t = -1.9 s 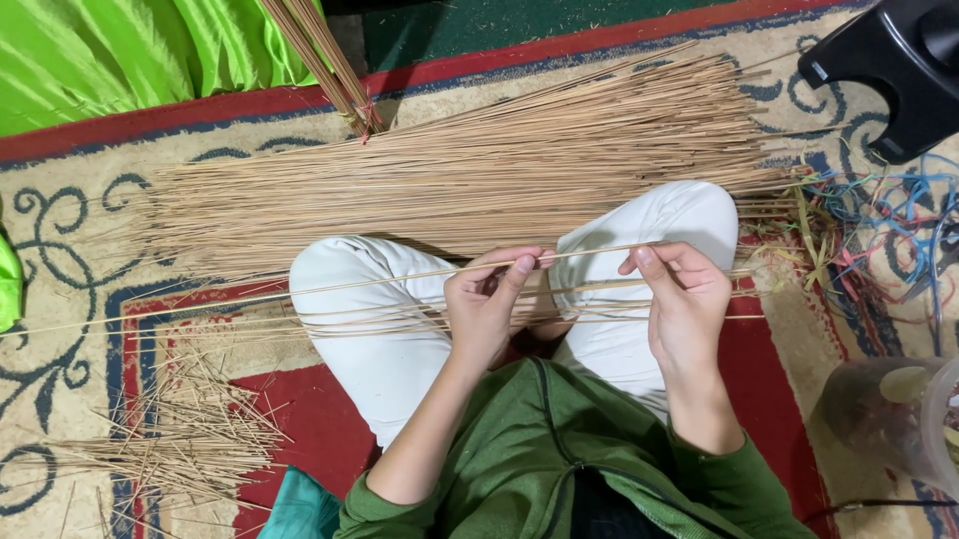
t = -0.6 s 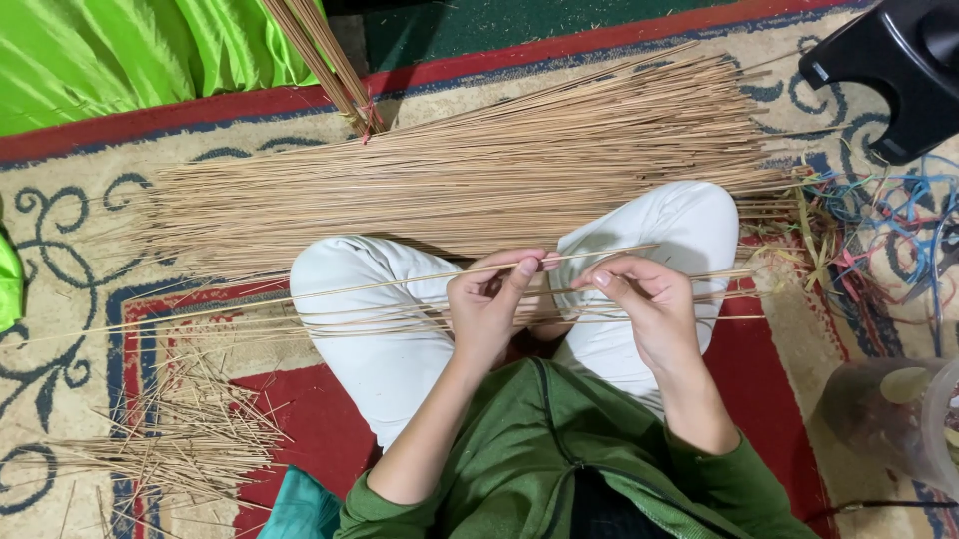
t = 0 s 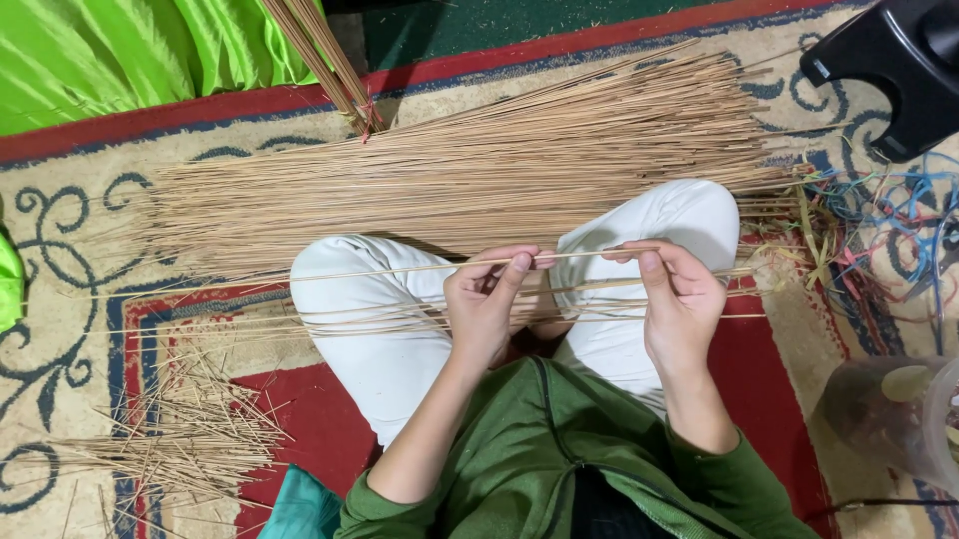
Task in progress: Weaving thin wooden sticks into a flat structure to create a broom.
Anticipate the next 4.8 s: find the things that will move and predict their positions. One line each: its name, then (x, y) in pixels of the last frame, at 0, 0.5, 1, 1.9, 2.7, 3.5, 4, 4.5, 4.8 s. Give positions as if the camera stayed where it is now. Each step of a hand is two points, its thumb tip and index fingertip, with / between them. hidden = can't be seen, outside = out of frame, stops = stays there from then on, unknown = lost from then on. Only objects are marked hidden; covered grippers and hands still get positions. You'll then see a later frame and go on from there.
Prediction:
thin wooden stick: (330, 277) (330, 276) (332, 301) (335, 263) (333, 274) (332, 261) (376, 233) (409, 244) (436, 244)
left hand: (531, 254)/(535, 244) (528, 253)/(534, 243) (545, 262)/(549, 251) (530, 254)/(535, 245) (528, 253)/(531, 244) (528, 250)/(533, 243) (454, 233)/(482, 223) (491, 241)/(512, 240) (497, 236)/(510, 225)
right hand: (645, 252)/(626, 247) (655, 252)/(643, 247) (646, 249)/(641, 254) (614, 264)/(628, 257) (633, 255)/(630, 261) (644, 251)/(618, 247) (739, 232)/(709, 232) (713, 240)/(687, 243) (695, 235)/(650, 249)

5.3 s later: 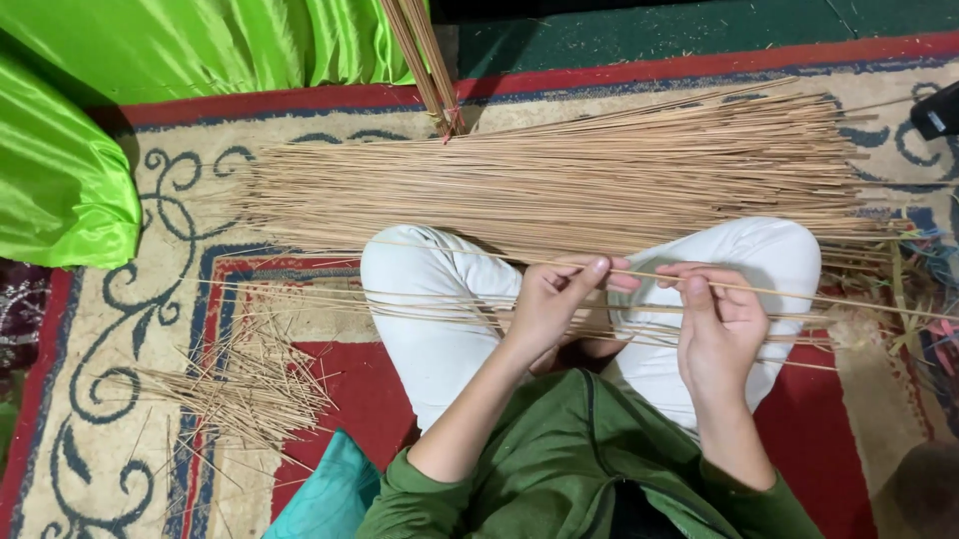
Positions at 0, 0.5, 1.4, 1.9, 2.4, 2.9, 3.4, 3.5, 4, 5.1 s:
thin wooden stick: (599, 269) (616, 262) (625, 278) (607, 251) (637, 279) (659, 262) (659, 288) (661, 294) (605, 254) (534, 241)
left hand: (607, 263)/(630, 265) (572, 243)/(600, 252) (582, 249)/(611, 259) (447, 208)/(481, 216) (600, 259)/(628, 281) (520, 222)/(557, 239) (608, 264)/(642, 279) (605, 265)/(638, 279) (512, 224)/(546, 234) (493, 227)/(531, 232)
right hand: (691, 278)/(688, 279) (749, 275)/(733, 280) (722, 287)/(687, 291) (776, 275)/(753, 277) (751, 274)/(716, 280) (785, 275)/(743, 275) (726, 282)/(689, 290) (718, 283)/(683, 292) (777, 276)/(757, 287) (785, 276)/(754, 276)

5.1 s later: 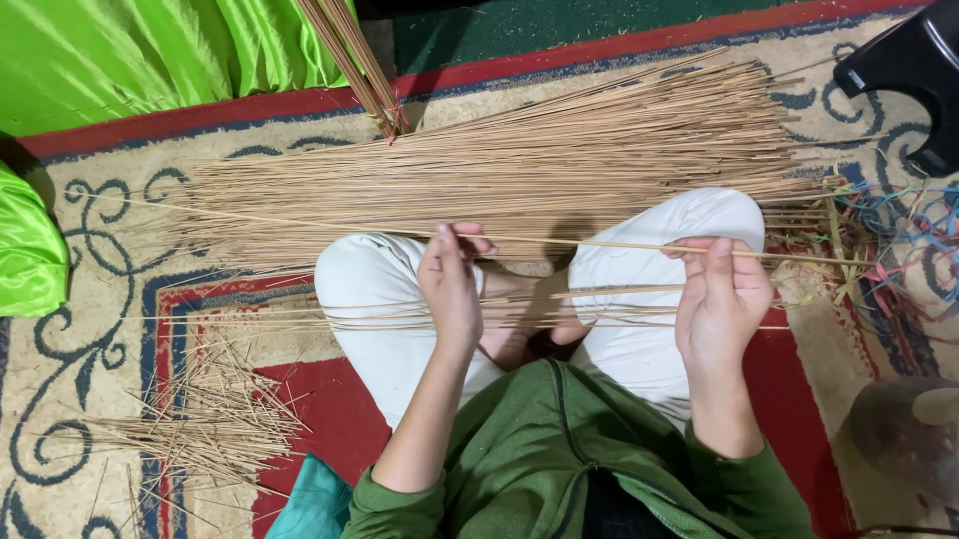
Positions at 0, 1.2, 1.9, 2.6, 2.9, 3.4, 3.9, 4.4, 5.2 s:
thin wooden stick: (482, 237) (409, 243) (423, 242) (508, 240) (502, 231) (436, 234) (445, 312) hidden hidden
left hand: (438, 227)/(478, 228) (496, 234)/(530, 236) (518, 243)/(554, 245) (522, 241)/(538, 245) (453, 224)/(412, 202) (469, 243)/(465, 234) (474, 321)/(470, 316) (503, 255)/(507, 239) (494, 195)/(495, 185)
right hand: (728, 245)/(700, 248) (720, 247)/(692, 245) (680, 260)/(660, 254) (680, 242)/(715, 234) (739, 237)/(846, 257) (696, 262)/(689, 251) (664, 304)/(662, 300) (632, 242)/(631, 227) (579, 189)/(574, 191)

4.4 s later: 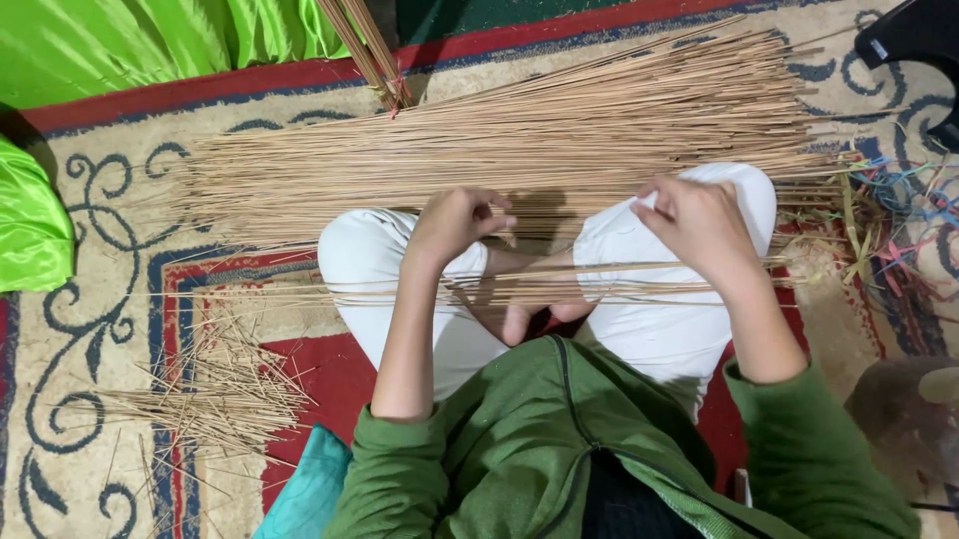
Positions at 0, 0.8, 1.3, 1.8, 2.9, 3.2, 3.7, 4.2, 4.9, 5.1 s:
thin wooden stick: hidden hidden (487, 151) (455, 143) (405, 211) (403, 216) (392, 201) (421, 195) (543, 194) (576, 202)
left hand: (508, 228)/(512, 212) (500, 169)/(501, 160) (478, 161)/(471, 160) (466, 147)/(463, 132) (482, 205)/(493, 194) (525, 221)/(537, 204) (522, 223)/(542, 215) (466, 195)/(491, 189) (466, 190)/(486, 187) (482, 197)/(503, 190)
right hand: (640, 215)/(640, 199) (587, 164)/(581, 166) (589, 147)/(587, 157) (644, 97)/(645, 94) (716, 212)/(709, 204) (697, 231)/(676, 222) (724, 228)/(673, 238) (809, 195)/(779, 187) (824, 197)/(796, 197) (769, 202)/(760, 200)

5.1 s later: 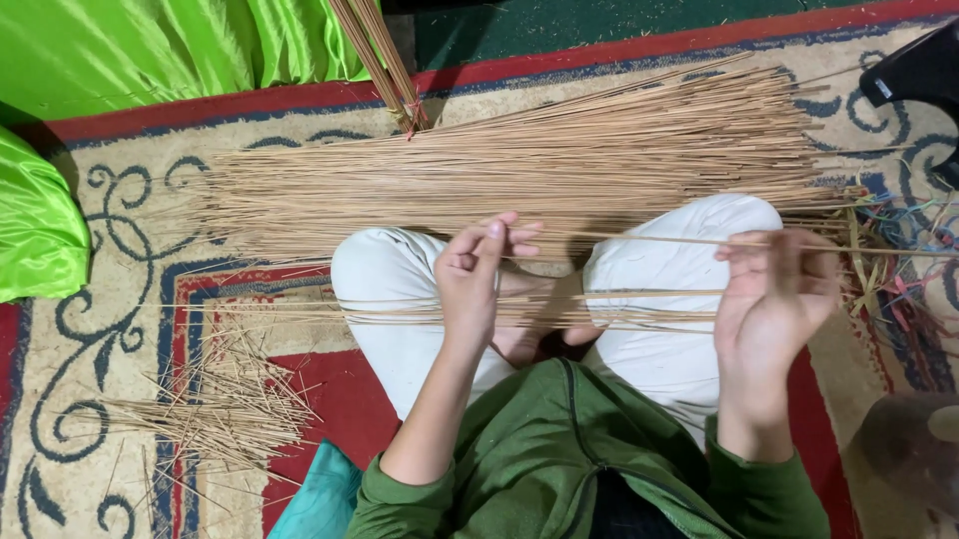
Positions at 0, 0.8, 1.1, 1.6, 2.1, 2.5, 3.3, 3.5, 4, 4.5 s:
thin wooden stick: (592, 234) (608, 239) (607, 258) (613, 245) (610, 242) (609, 250) (604, 255) (607, 264) (603, 240) (611, 272)
left hand: (502, 227)/(521, 219) (520, 245)/(541, 235) (563, 253)/(587, 248) (521, 233)/(540, 224) (502, 230)/(522, 220) (528, 239)/(550, 230) (553, 249)/(569, 246) (558, 250)/(584, 253) (474, 221)/(500, 220) (566, 252)/(594, 265)
right hand: (781, 241)/(772, 239) (713, 253)/(727, 255) (672, 266)/(693, 262) (707, 252)/(734, 253) (720, 251)/(740, 251) (686, 259)/(697, 259) (677, 257)/(691, 254) (670, 259)/(682, 256) (716, 247)/(721, 247) (672, 263)/(682, 258)

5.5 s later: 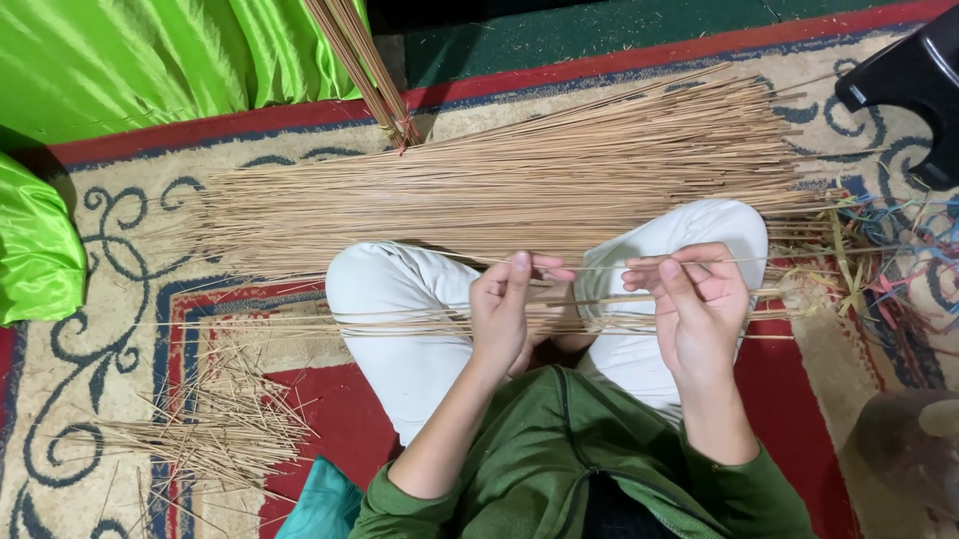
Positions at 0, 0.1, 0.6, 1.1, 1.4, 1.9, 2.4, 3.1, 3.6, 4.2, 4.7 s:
thin wooden stick: (599, 268) (599, 254) (596, 267) (600, 264) (596, 253) (589, 276) (540, 251) (526, 273) (432, 251) (418, 261) (408, 272)
left hand: (522, 248)/(559, 256) (479, 239)/(523, 245) (544, 257)/(570, 267) (523, 247)/(548, 266) (494, 243)/(522, 260) (537, 256)/(572, 269) (450, 239)/(492, 245) (546, 257)/(585, 271) (506, 248)/(534, 255) (536, 261)/(546, 254) (543, 269)/(552, 258)
right hand: (670, 263)/(679, 258) (691, 255)/(700, 249) (665, 260)/(679, 258) (675, 259)/(684, 254) (711, 250)/(721, 245) (676, 263)/(687, 260) (726, 253)/(733, 248) (677, 267)/(685, 264) (718, 263)/(705, 256) (714, 267)/(678, 259) (718, 271)/(673, 262)

